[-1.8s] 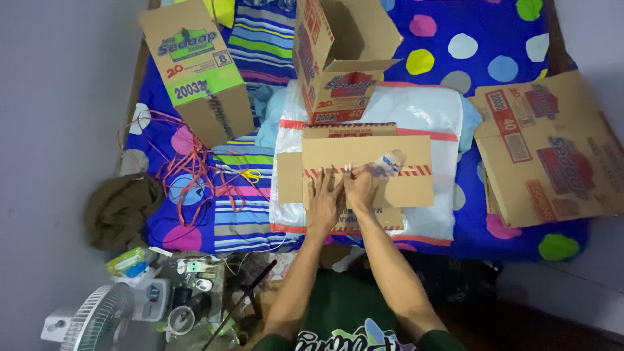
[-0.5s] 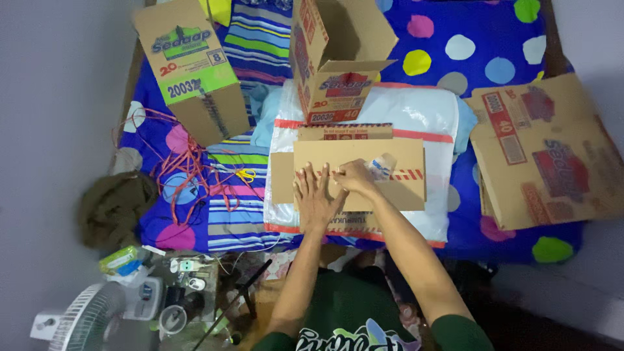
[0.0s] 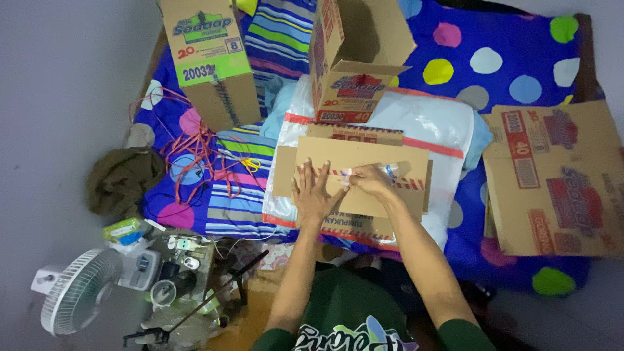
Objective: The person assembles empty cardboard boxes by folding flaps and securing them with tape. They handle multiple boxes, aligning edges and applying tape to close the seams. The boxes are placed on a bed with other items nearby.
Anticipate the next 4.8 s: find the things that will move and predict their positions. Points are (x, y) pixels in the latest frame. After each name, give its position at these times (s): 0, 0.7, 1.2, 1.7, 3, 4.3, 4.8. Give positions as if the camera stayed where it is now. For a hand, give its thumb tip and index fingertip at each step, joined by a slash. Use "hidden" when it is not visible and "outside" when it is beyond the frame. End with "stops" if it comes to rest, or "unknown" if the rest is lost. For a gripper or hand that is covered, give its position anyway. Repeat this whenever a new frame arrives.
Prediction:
brown Mie Sedaap cardboard box with red-striped flaps: (355, 181) (505, 197) (536, 207) (520, 201) (491, 191) (524, 211) (551, 213)
strip of clear tape with blue print: (380, 172) (506, 189) (544, 203) (547, 199) (514, 190) (544, 208) (570, 210)
left hand: (347, 189)/(327, 159) (492, 208)/(469, 178) (531, 212)/(515, 187) (514, 210)/(501, 188) (487, 199)/(488, 184) (525, 217)/(517, 198) (551, 219)/(543, 199)
right hand: (344, 178)/(344, 181) (491, 195)/(494, 200) (530, 203)/(538, 204) (525, 199)/(526, 198) (490, 192)/(496, 187) (518, 207)/(519, 210) (549, 209)/(550, 211)

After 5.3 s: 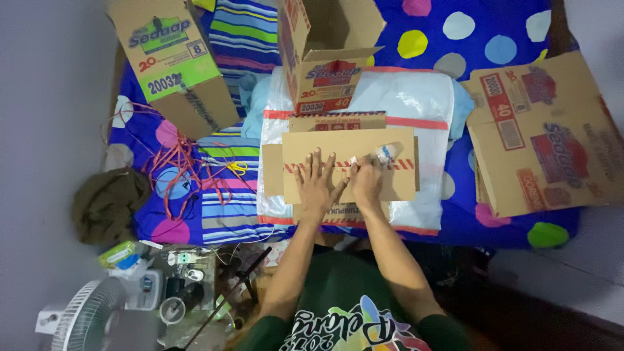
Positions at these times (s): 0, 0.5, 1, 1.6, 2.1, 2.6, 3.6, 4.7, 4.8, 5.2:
brown Mie Sedaap cardboard box with red-striped flaps: (343, 168) (321, 190) (292, 204) (304, 209) (316, 189) (338, 183) (357, 194) (340, 214) (336, 215) (329, 222)
strip of clear tape with blue print: (380, 156) (357, 179) (334, 189) (343, 191) (351, 176) (372, 172) (404, 182) (400, 209) (395, 212) (394, 214)
left hand: (347, 180)/(332, 153) (322, 201)/(311, 174) (300, 215)/(284, 190) (308, 219)/(288, 192) (315, 199)/(295, 170) (336, 193)/(317, 163) (358, 202)/(340, 171) (365, 232)/(366, 205) (362, 233)/(362, 207) (356, 240)/(355, 214)
right hand: (354, 165)/(359, 163) (328, 188)/(330, 184) (301, 201)/(317, 194) (305, 202)/(310, 207) (322, 184)/(327, 189) (354, 178)/(361, 185) (382, 183)/(388, 182) (376, 216)/(377, 208) (368, 222)/(372, 208) (368, 218)/(373, 214)

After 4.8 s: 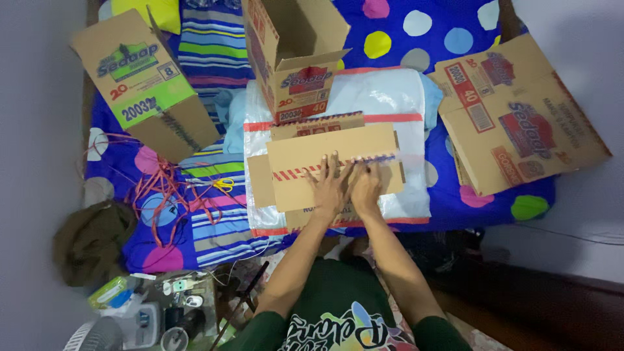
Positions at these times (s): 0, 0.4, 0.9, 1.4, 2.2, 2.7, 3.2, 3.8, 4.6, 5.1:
strip of clear tape with blue print: (379, 159) (379, 162) (372, 167) (369, 168) (372, 155) (378, 149) (393, 150) (430, 150) (493, 153) (441, 198)
left hand: (353, 182)/(351, 159) (348, 189)/(345, 165) (343, 195)/(342, 167) (347, 198)/(329, 166) (375, 178)/(350, 146) (384, 167)/(357, 137) (390, 169)/(364, 138) (405, 172)/(381, 140) (397, 186)/(364, 150) (412, 201)/(412, 195)
right hand: (357, 171)/(359, 158) (356, 169)/(361, 164) (344, 172)/(344, 172) (341, 178)/(349, 176) (361, 164)/(373, 165) (379, 154)/(386, 158) (393, 150)/(400, 155) (443, 149)/(446, 155) (508, 160)/(506, 161) (469, 207)/(477, 207)

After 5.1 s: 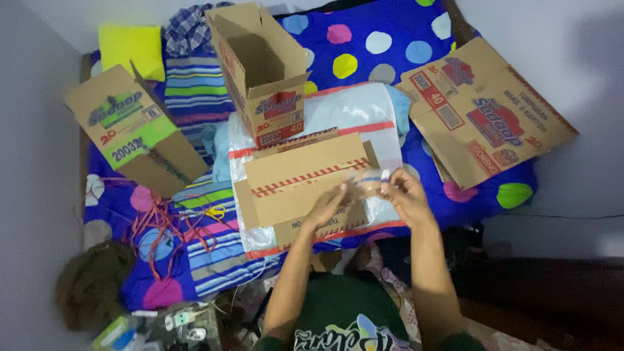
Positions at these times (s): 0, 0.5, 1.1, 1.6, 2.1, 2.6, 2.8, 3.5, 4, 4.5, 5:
strip of clear tape with blue print: (367, 182) (357, 211) (451, 316) outside outside outside outside outside outside outside (344, 234)
left hand: (344, 187)/(352, 186) (342, 239)/(339, 215) (428, 324)/(406, 303) outside outside outside outside outside outside outside/(417, 345) (345, 251)/(339, 231)
right hand: (384, 185)/(391, 184) (388, 208)/(391, 203) (497, 308)/(503, 303) outside outside outside outside outside outside outside (360, 241)/(375, 240)

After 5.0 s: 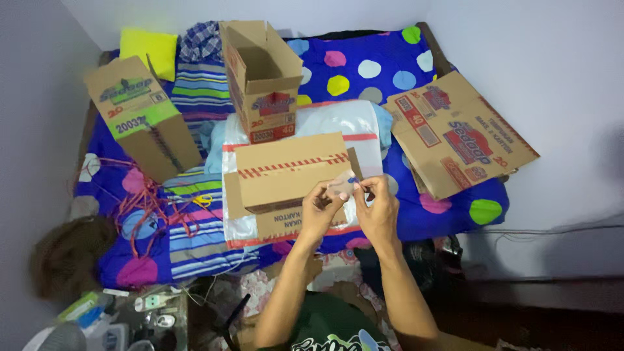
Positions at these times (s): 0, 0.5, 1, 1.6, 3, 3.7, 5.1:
brown Mie Sedaap cardboard box with red-striped flaps: (293, 178) (293, 178) (293, 178) (293, 178) (293, 178) (293, 178) (232, 193)
strip of clear tape with blue print: (343, 183) (252, 137) (197, 139) (194, 175) hidden hidden hidden
left hand: (343, 199)/(339, 186) (257, 156)/(256, 145) (201, 150)/(206, 143) (196, 181)/(199, 175) outside outside (181, 197)/(162, 194)
right hand: (355, 184)/(365, 183) (254, 140)/(255, 132) (195, 144)/(192, 139) (203, 177)/(202, 159) outside outside (285, 178)/(290, 170)

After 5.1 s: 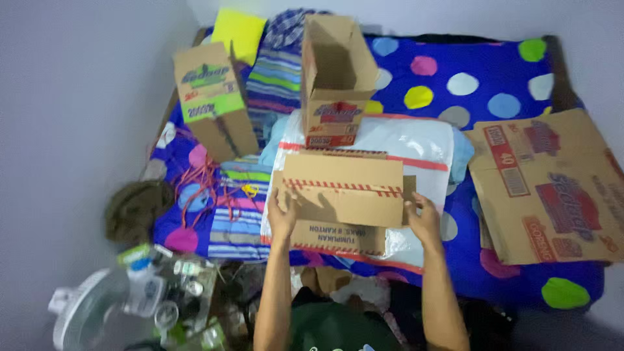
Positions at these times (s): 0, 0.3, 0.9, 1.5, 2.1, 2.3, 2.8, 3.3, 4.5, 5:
brown Mie Sedaap cardboard box with red-striped flaps: (344, 200) (338, 192) (337, 199) (345, 202) (370, 181) (379, 176) (423, 182) (410, 190) (454, 200) (529, 184)
left hand: (294, 193)/(276, 184) (295, 176)/(284, 173) (304, 218)/(274, 192) (319, 214)/(280, 190) (333, 204)/(281, 168) (327, 194)/(287, 160) (305, 212)/(326, 187) (308, 199)/(303, 199) (339, 194)/(328, 183) (418, 198)/(405, 169)
right hand: (406, 199)/(412, 190) (391, 186)/(397, 182) (360, 211)/(401, 188) (368, 220)/(399, 180) (409, 215)/(481, 177) (444, 212)/(503, 185) (493, 220)/(496, 204) (517, 244)/(478, 216) (534, 267)/(533, 249) (560, 266)/(571, 255)

